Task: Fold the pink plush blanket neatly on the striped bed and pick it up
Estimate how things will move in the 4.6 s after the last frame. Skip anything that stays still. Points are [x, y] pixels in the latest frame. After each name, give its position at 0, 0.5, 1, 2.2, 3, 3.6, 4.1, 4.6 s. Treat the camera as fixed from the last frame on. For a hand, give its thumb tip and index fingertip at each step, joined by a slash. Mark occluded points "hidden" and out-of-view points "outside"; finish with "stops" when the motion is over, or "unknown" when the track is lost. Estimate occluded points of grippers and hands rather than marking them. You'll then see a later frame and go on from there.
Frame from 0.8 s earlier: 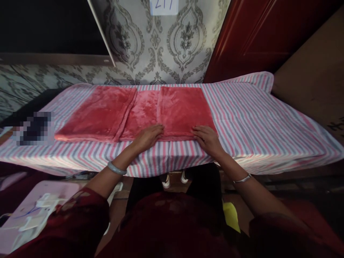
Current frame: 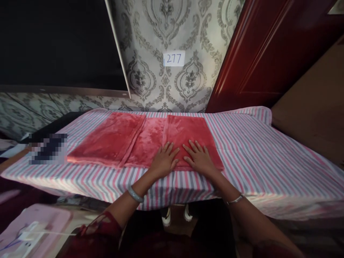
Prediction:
left hand: [177, 160]/[179, 150] [182, 129]/[183, 122] [179, 126]/[175, 121] [149, 131]/[148, 131] [154, 125]/[150, 120] [160, 144]/[159, 135] [169, 171]/[174, 159] [170, 170]/[172, 158]
right hand: [184, 158]/[183, 147] [166, 154]/[165, 143] [168, 154]/[167, 142] [168, 153]/[167, 141] [169, 152]/[167, 141] [185, 144]/[184, 134] [210, 149]/[212, 146] unknown

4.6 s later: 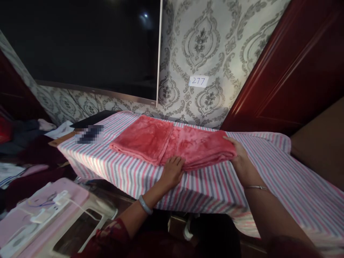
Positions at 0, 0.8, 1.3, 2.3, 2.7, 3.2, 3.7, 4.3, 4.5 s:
pink plush blanket: [172, 143] [142, 141] [145, 140] [177, 147] [176, 146] [183, 142] [188, 147] stops
left hand: [183, 171]/[186, 160] [118, 151]/[119, 150] [115, 130]/[117, 134] [149, 129]/[147, 130] [151, 132]/[149, 132] [153, 129]/[148, 128] [159, 146]/[155, 145] [158, 152]/[153, 155] [158, 153]/[152, 155]

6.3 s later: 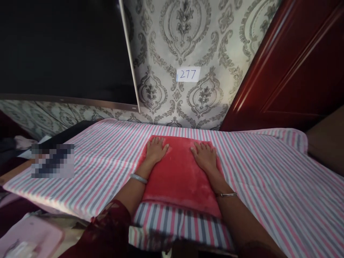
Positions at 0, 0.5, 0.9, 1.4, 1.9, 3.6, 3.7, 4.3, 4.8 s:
pink plush blanket: [180, 171] [180, 171] [179, 169] [182, 160] [181, 160] [181, 160] [181, 160] [182, 161] [183, 173]
left hand: [167, 144]/[162, 139] [161, 142]/[158, 137] [149, 145]/[147, 151] [153, 142]/[150, 135] [170, 163]/[168, 149] [120, 157]/[115, 150] [120, 157]/[115, 151] [148, 164]/[144, 162] [143, 172]/[142, 163]
right hand: [192, 148]/[195, 143] [197, 148]/[199, 143] [212, 155]/[212, 160] [218, 146]/[220, 141] [198, 164]/[199, 152] [303, 198]/[305, 190] [304, 198]/[307, 191] [221, 176]/[222, 180] [230, 195]/[231, 185]

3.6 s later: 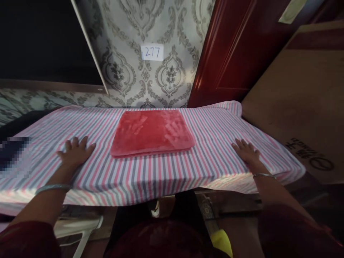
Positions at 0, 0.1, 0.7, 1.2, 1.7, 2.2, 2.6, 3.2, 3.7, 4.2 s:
pink plush blanket: [152, 132] [152, 132] [154, 133] [153, 139] [152, 142] stops
left hand: [93, 141]/[85, 137] [93, 141]/[85, 137] [123, 141]/[119, 142] [118, 144]/[117, 141] [136, 132]/[130, 121] [140, 126]/[135, 121] [133, 125]/[133, 121] [140, 121]/[137, 121] [137, 119]/[135, 121] [137, 116]/[135, 122]
right hand: [233, 144]/[235, 140] [233, 144]/[236, 140] [184, 139]/[186, 143] [187, 146]/[189, 142] [178, 129]/[178, 121] [166, 124]/[168, 121] [167, 124]/[169, 122] [161, 120]/[164, 121] [163, 119]/[164, 121] [161, 116]/[163, 121]

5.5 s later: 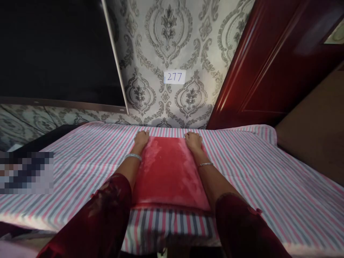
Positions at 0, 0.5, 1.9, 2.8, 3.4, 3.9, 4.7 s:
left hand: [147, 129]/[146, 133] [163, 177]/[165, 161] [122, 200]/[139, 180] [171, 184]/[171, 168] [148, 180]/[145, 165] [144, 171]/[143, 158] [153, 142]/[152, 138]
right hand: [187, 133]/[187, 135] [180, 173]/[181, 158] [215, 207]/[202, 187] [176, 184]/[174, 167] [193, 182]/[193, 167] [200, 172]/[197, 162] [186, 143]/[187, 140]

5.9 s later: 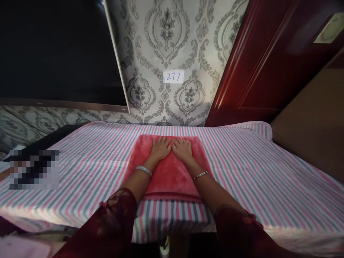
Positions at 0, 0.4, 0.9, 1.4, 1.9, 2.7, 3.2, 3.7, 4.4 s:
pink plush blanket: [169, 166] [169, 166] [169, 166] [169, 166] [169, 166] [169, 165] [175, 148] [173, 166] [172, 167]
left hand: [170, 145]/[170, 139] [153, 147]/[151, 140] [144, 157]/[144, 149] [131, 169]/[127, 160] [127, 173]/[125, 158] [131, 176]/[131, 165] [126, 108]/[128, 112] [150, 128]/[147, 126] [167, 142]/[165, 135]
right hand: [173, 145]/[173, 140] [182, 148]/[181, 143] [197, 159]/[197, 149] [207, 175]/[211, 163] [206, 184]/[213, 162] [218, 186]/[207, 169] [244, 116]/[239, 112] [205, 129]/[203, 127] [183, 142]/[185, 137]

